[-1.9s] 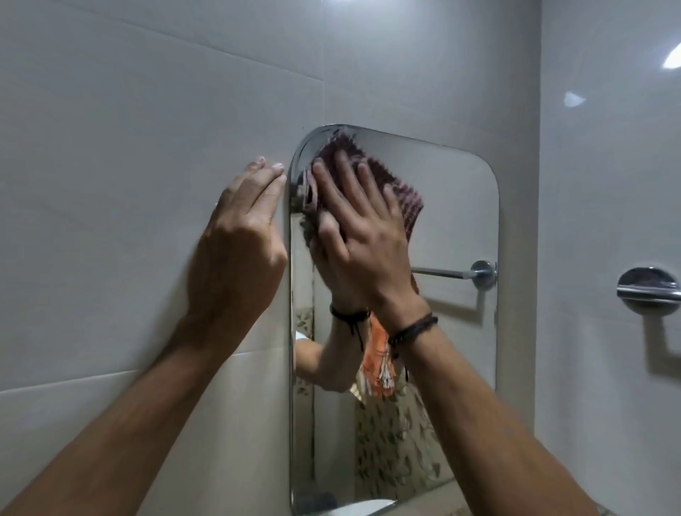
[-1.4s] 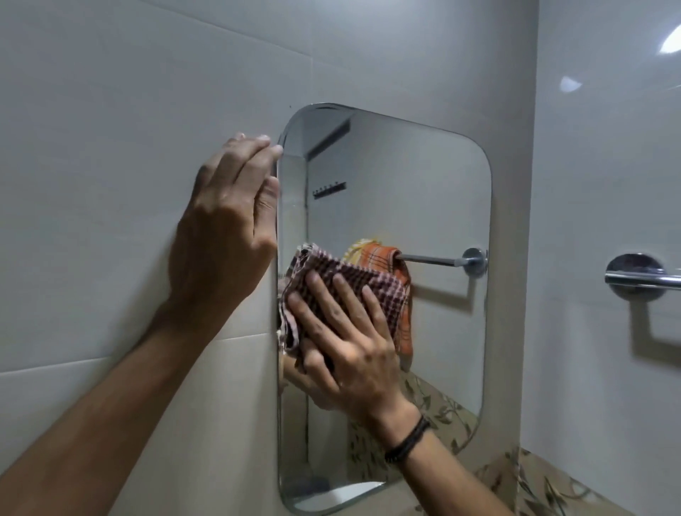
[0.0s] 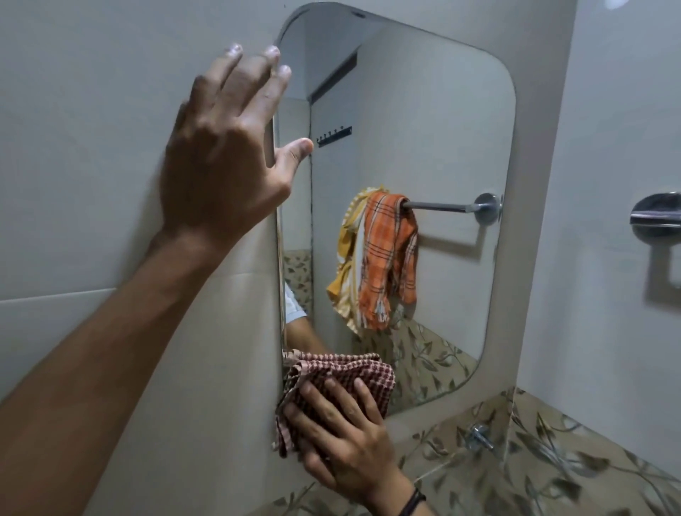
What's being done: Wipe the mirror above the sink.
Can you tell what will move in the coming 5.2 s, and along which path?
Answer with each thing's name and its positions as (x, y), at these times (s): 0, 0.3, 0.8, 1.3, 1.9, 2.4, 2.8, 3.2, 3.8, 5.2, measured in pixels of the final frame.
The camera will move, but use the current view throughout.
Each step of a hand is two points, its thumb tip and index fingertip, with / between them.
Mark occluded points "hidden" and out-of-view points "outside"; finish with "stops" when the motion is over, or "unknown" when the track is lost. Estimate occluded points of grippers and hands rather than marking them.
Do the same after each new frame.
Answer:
red checkered rag: (334, 396) (352, 341) (380, 304) (441, 196) (419, 213) (404, 255) (491, 203) (385, 347) (457, 361) (387, 345)
left hand: (297, 134)/(267, 60) (297, 135)/(269, 61) (297, 135)/(270, 61) (297, 136)/(269, 62) (291, 149)/(273, 97) (279, 217)/(258, 163) stops
right hand: (302, 436)/(283, 399) (320, 375)/(307, 340) (351, 321)/(365, 277) (419, 198)/(440, 160) (392, 229)/(408, 185) (380, 274)/(387, 230) (475, 193)/(498, 167) (354, 360)/(376, 322) (440, 353)/(467, 336) (365, 362)/(378, 322)

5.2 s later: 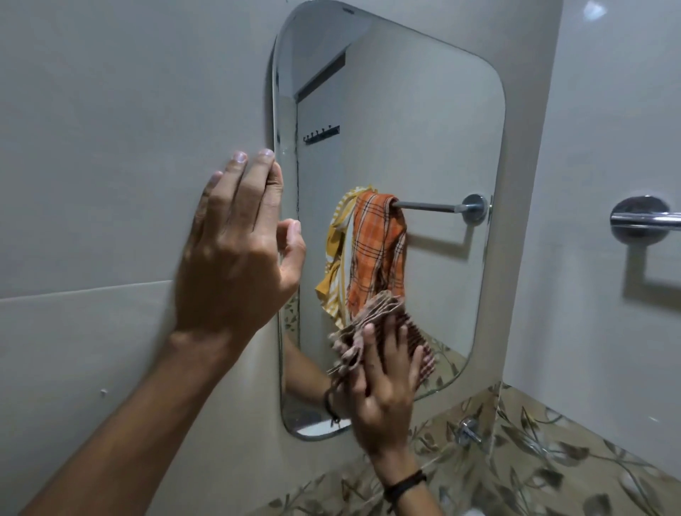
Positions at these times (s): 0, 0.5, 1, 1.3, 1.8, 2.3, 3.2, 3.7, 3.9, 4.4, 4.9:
red checkered rag: (383, 343) (415, 376) (349, 272) (341, 306) (349, 273) (350, 174) (381, 54) (489, 93) (493, 131) (470, 209) (406, 235)
left hand: (278, 216)/(258, 159) (279, 215)/(259, 158) (278, 205)/(261, 158) (281, 206)/(262, 159) (288, 207)/(263, 160) stops
right hand: (361, 360)/(374, 320) (394, 377)/(422, 356) (317, 296)/(322, 251) (307, 329)/(307, 284) (313, 297)/(318, 251) (315, 203)/(317, 148) (349, 67)/(359, 11) (470, 89)/(491, 54) (474, 120)/(498, 91) (453, 196)/(480, 170) (380, 254)/(387, 211)

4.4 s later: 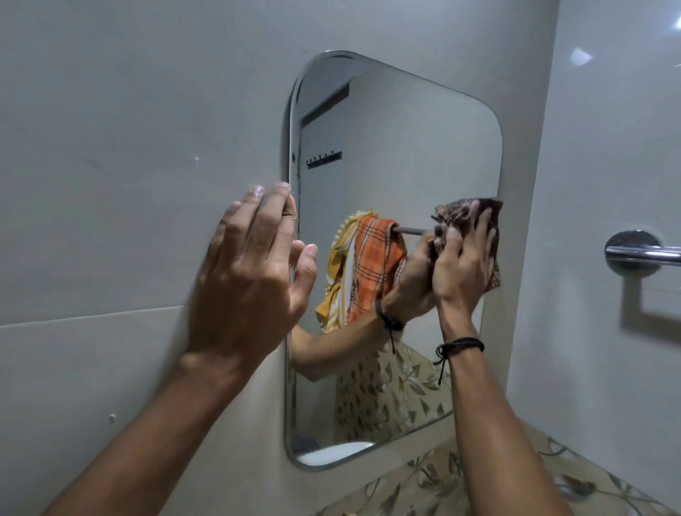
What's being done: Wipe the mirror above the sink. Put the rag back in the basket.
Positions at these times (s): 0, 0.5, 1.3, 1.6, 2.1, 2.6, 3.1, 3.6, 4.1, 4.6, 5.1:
red checkered rag: (471, 239) (411, 264) (400, 399) (469, 365) (335, 435) (363, 423) outside outside hidden hidden hidden
left hand: (300, 239)/(275, 193) (303, 238)/(277, 193) (304, 242)/(277, 200) (304, 242)/(275, 199) (305, 244)/(276, 200) (311, 249)/(279, 193) (439, 515)/(424, 434) outside outside unknown
right hand: (456, 227)/(481, 203) (386, 281)/(393, 241) (375, 420)/(374, 387) (458, 371)/(480, 341) (304, 465)/(306, 424) (395, 456)/(390, 419) outside/(457, 507) outside unknown

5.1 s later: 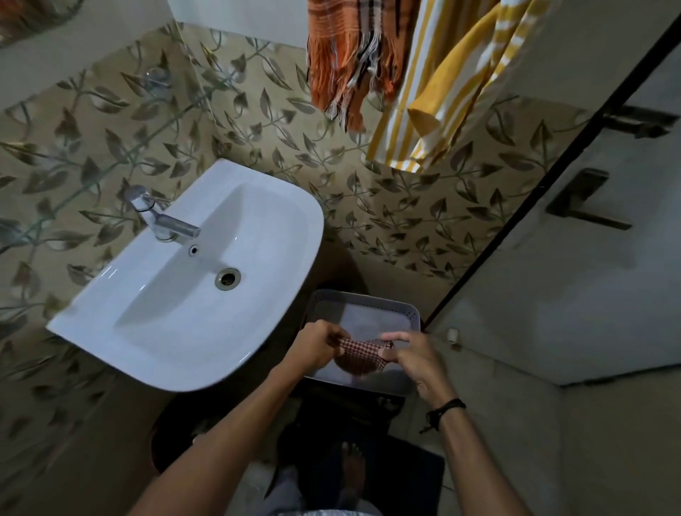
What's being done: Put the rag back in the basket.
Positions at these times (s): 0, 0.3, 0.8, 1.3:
red checkered rag: (362, 355) (353, 359) (345, 322) (339, 332)
left hand: (338, 351)/(347, 338) (335, 357)/(336, 347) (330, 330)/(329, 323) (311, 354)/(315, 349)
right hand: (381, 355)/(382, 341) (370, 357)/(367, 351) (370, 317)/(358, 310) (364, 362)/(353, 352)

